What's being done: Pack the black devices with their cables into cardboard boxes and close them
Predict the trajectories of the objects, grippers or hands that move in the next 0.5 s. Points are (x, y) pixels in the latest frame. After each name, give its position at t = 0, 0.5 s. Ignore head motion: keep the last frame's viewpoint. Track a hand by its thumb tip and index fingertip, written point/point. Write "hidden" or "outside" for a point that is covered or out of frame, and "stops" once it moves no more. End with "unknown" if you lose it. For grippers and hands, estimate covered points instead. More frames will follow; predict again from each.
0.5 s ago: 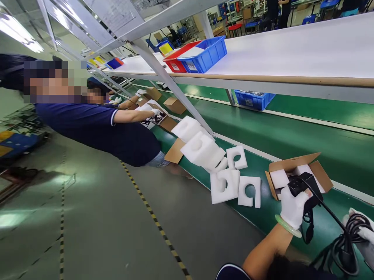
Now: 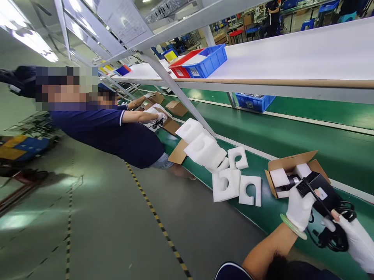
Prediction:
black power adapter with cable: (320, 198) (300, 181)
left hand: (321, 191)/(319, 182) (299, 192)/(291, 182)
right hand: (330, 212)/(329, 217) (307, 180)/(309, 174)

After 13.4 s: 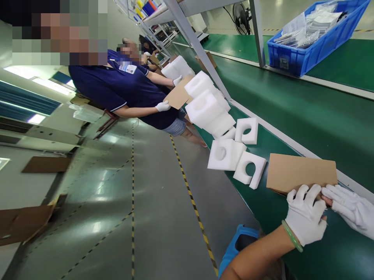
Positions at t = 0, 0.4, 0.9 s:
left hand: (327, 220)/(323, 205) (289, 198)/(288, 185) (290, 194)/(289, 185)
right hand: (335, 208)/(324, 201) (329, 207)/(321, 200) (301, 205)/(297, 202)

